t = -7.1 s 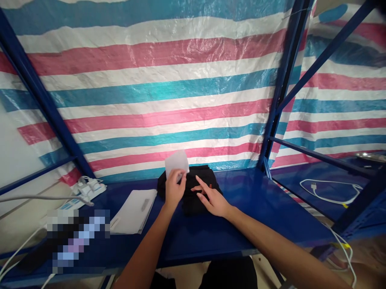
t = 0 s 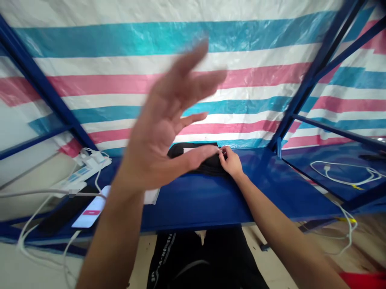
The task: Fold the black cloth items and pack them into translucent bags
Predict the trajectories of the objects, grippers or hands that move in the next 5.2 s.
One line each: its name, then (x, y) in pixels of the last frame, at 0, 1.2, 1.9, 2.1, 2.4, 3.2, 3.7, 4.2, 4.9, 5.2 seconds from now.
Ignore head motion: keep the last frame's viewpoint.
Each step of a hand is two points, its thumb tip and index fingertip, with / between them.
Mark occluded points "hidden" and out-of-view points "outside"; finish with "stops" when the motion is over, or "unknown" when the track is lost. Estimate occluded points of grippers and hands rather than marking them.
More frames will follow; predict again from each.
translucent bag with label: (196, 150) (193, 151) (199, 151) (204, 154) (198, 158) (192, 160) (195, 162) (197, 161) (204, 164) (204, 165)
black sock: (210, 165) (206, 160) (210, 161) (208, 158) (205, 159) (199, 160) (200, 162) (200, 161) (204, 165) (204, 166)
right hand: (220, 152)/(219, 151) (218, 151)/(216, 149) (222, 148)/(222, 142) (223, 148)/(222, 144) (219, 149)/(218, 144) (208, 157)/(205, 153) (206, 158)/(203, 169) (206, 159)/(205, 167) (211, 159)/(209, 155) (211, 161)/(205, 153)

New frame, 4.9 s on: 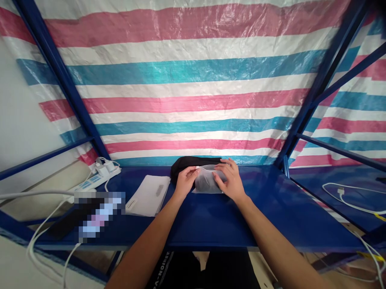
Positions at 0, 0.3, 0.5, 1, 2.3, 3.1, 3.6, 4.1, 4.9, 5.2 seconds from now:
translucent bag with label: (208, 179) (208, 180) (209, 184) (209, 185) (207, 173) (146, 163) (132, 167) (113, 174) stops
black sock: (208, 181) (208, 182) (209, 186) (209, 187) (208, 175) (149, 164) hidden hidden hidden hidden
left hand: (200, 171)/(199, 169) (203, 173)/(202, 172) (205, 176)/(206, 176) (207, 175)/(208, 176) (201, 172)/(198, 166) (144, 165)/(143, 166) unknown
right hand: (216, 174)/(214, 170) (216, 177)/(210, 169) (211, 179)/(205, 171) (212, 176)/(208, 175) (229, 162)/(228, 166) (224, 164)/(223, 167) (223, 165)/(223, 168) (219, 169)/(220, 171) (216, 176)/(215, 175) (226, 178)/(221, 173)

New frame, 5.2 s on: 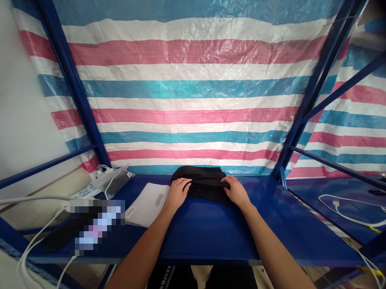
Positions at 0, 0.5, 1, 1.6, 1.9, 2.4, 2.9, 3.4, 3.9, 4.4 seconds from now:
black sock: (204, 181) (205, 180) (211, 202) (209, 189) (207, 188) (207, 188) (204, 201) (210, 231) (213, 230) (224, 199)
left hand: (190, 184)/(193, 181) (186, 184)/(191, 180) (191, 219)/(194, 215) (189, 179)/(188, 174) (181, 186)/(181, 180) (185, 184)/(186, 182) (189, 200)/(188, 191) (192, 248)/(195, 227) (198, 264)/(217, 253) (228, 192)/(222, 180)
right hand: (227, 188)/(221, 182) (226, 177)/(227, 176) (238, 217)/(234, 212) (228, 179)/(230, 175) (228, 181)/(229, 180) (229, 180)/(228, 178) (228, 178)/(228, 173) (212, 192)/(211, 190) (208, 195)/(208, 194) (240, 169)/(231, 175)

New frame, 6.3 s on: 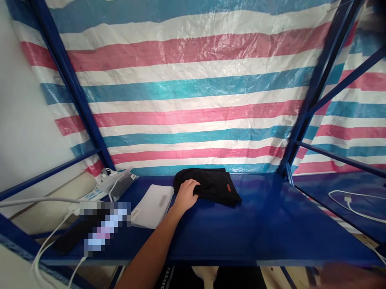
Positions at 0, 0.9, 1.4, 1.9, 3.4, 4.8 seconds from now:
left hand: (194, 193)/(201, 186) (200, 194)/(204, 184) (204, 190)/(206, 188) (206, 190)/(206, 192) (207, 192)/(207, 188) (206, 198)/(212, 184)

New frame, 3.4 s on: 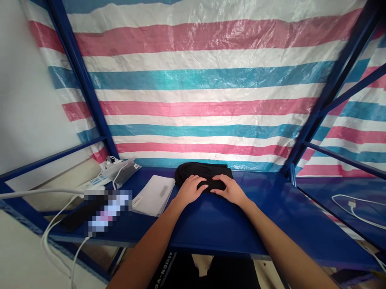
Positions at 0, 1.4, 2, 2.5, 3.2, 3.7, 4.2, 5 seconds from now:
left hand: (207, 186)/(208, 182) (206, 192)/(213, 178) (206, 189)/(211, 177) (209, 190)/(212, 177) (207, 190)/(212, 174) (209, 196)/(210, 180) (209, 200)/(206, 168) (163, 188)/(172, 180)
right hand: (212, 191)/(212, 181) (214, 185)/(212, 180) (211, 187)/(212, 179) (210, 187)/(214, 178) (212, 185)/(214, 175) (209, 198)/(207, 178) (210, 202)/(206, 183) (216, 185)/(217, 173)

